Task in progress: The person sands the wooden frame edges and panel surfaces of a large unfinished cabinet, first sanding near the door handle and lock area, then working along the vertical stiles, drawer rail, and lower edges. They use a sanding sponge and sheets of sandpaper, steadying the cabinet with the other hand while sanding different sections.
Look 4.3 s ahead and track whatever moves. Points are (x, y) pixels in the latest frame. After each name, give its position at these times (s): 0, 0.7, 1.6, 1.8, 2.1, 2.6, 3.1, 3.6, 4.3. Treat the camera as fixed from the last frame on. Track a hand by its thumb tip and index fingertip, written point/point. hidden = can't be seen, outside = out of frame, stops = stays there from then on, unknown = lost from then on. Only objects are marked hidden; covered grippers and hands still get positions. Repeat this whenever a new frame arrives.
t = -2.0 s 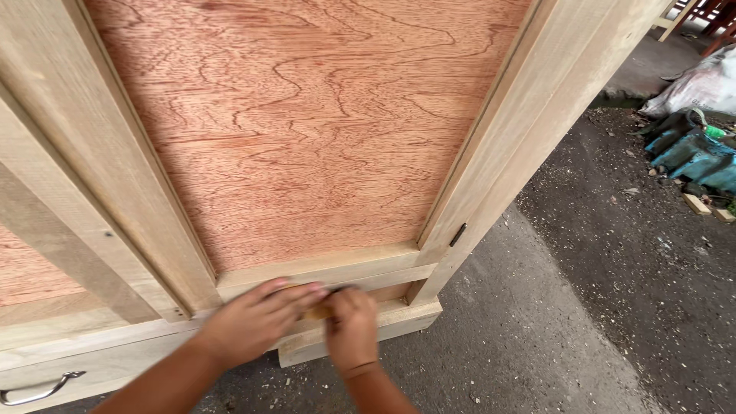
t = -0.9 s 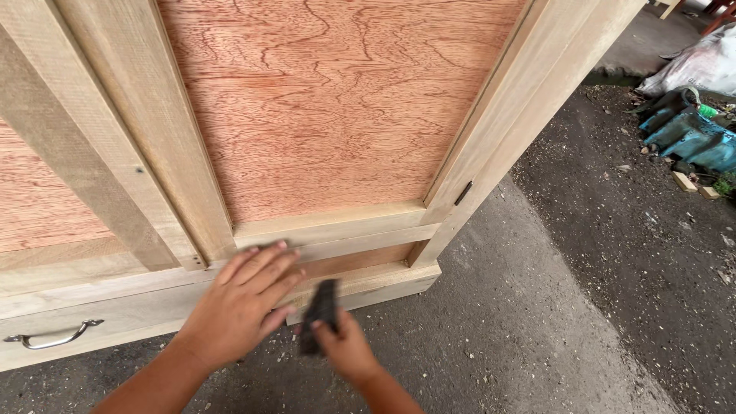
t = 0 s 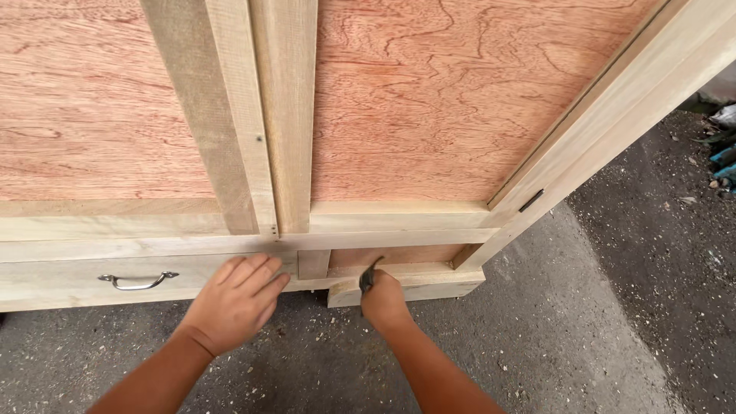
folded black and yellow sandpaper: (368, 277) (311, 261) outside outside outside outside hidden outside (258, 161)
left hand: (276, 293)/(287, 269) (313, 284)/(315, 286) outside outside outside outside unknown
right hand: (367, 277)/(365, 273) (320, 251)/(324, 247) outside outside outside outside outside outside (354, 198)/(334, 151)

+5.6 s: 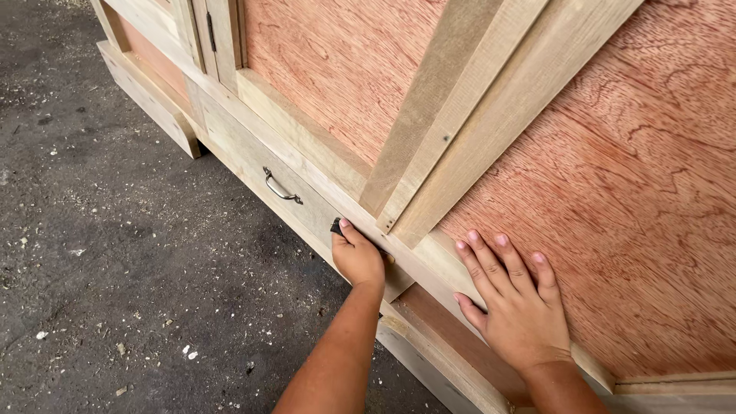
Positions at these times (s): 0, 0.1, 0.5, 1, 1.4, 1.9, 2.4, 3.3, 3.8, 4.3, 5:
folded black and yellow sandpaper: (338, 228) (363, 226) (362, 225) (332, 199) (342, 206) (346, 209) (336, 207) (338, 206) (349, 200) (359, 183) (372, 180)
left hand: (348, 213)/(365, 225) (356, 211)/(376, 223) (353, 199)/(370, 208) (344, 198)/(361, 213) (347, 202)/(365, 216) (344, 192)/(360, 204) (343, 201)/(362, 214) (346, 195)/(364, 214) (352, 191)/(365, 207) (366, 183)/(372, 205) (376, 195)/(379, 196)

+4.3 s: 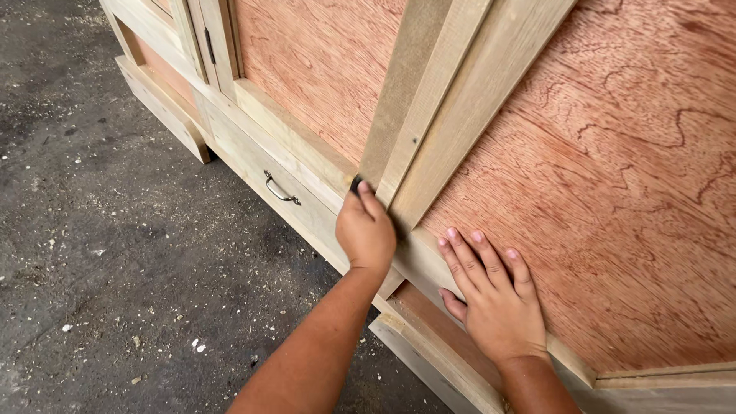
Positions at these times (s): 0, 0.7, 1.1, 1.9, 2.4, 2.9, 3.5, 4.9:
folded black and yellow sandpaper: (355, 184) (366, 181) (378, 158) (386, 145) (392, 130) (392, 123) (355, 218) (372, 154)
left hand: (361, 184)/(369, 206) (370, 195)/(373, 197) (377, 191)/(377, 185) (379, 186)/(379, 177) (382, 183)/(381, 175) (386, 171)/(386, 161) (367, 204)/(382, 217) (363, 163)/(348, 133)

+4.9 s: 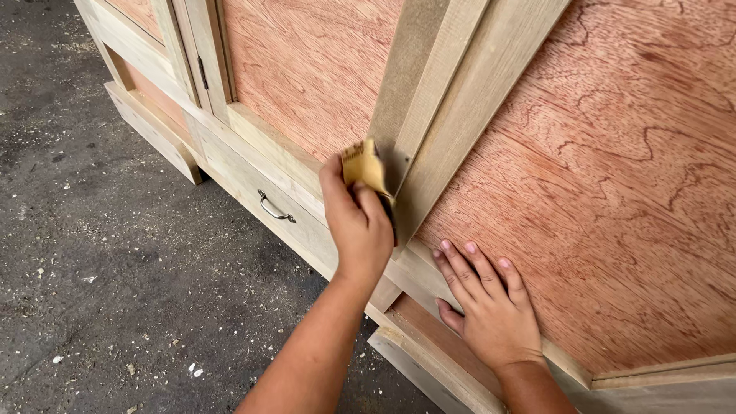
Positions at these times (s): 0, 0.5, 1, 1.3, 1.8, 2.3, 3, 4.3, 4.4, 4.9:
folded black and yellow sandpaper: (367, 173) (373, 242) (373, 249) (365, 259) (346, 247) (373, 158) (362, 220) (345, 186) (347, 176) (311, 159)
left hand: (358, 181)/(342, 153) (383, 236)/(362, 201) (385, 233)/(358, 198) (382, 255)/(328, 223) (344, 241)/(347, 244) (385, 179)/(383, 205) (370, 203)/(360, 175) (357, 185)/(356, 157) (350, 187)/(350, 162) (323, 174)/(323, 151)

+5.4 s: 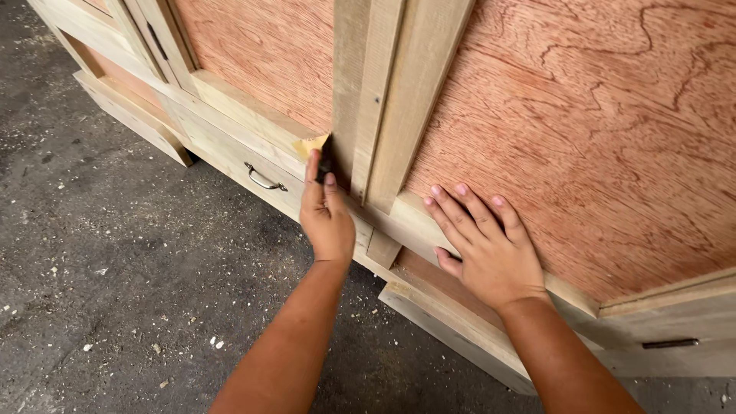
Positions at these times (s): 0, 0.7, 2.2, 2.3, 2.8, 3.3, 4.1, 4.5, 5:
folded black and yellow sandpaper: (316, 152) (327, 190) (351, 248) (338, 253) (377, 280) (329, 261) (321, 243) (338, 218) (344, 234)
left hand: (315, 164)/(308, 141) (337, 184)/(321, 165) (342, 225)/(354, 236) (339, 236)/(353, 246) (355, 257)/(372, 259) (331, 245)/(344, 246) (314, 220)/(324, 229) (344, 212)/(361, 230) (350, 221)/(362, 233)

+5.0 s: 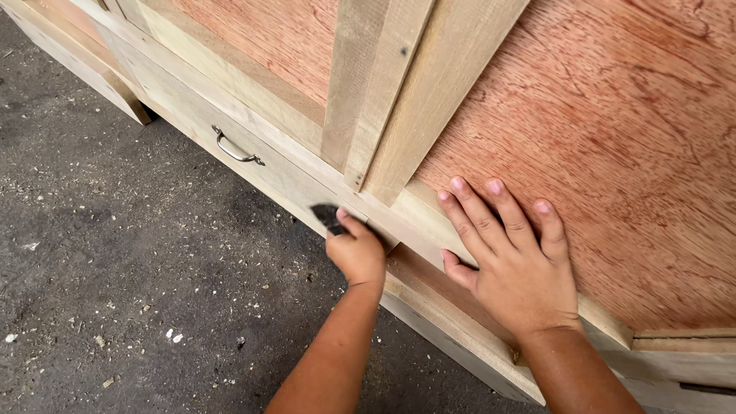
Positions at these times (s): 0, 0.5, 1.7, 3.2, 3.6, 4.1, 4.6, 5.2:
folded black and yellow sandpaper: (328, 217) (325, 219) (318, 218) (317, 180) (314, 167) (257, 115) (254, 79) (221, 39)
left hand: (336, 203)/(348, 217) (336, 199)/(353, 220) (341, 206)/(346, 217) (318, 181)/(292, 161) (333, 180)/(330, 167) (264, 122)/(286, 131) (260, 73)/(278, 96) (227, 33)/(222, 17)
right hand: (442, 249)/(446, 189) (443, 249)/(447, 189) (444, 247)/(449, 186) (398, 217)/(375, 177) (394, 216)/(369, 175) (390, 223)/(365, 180) (391, 225)/(378, 179) (383, 221)/(365, 174)

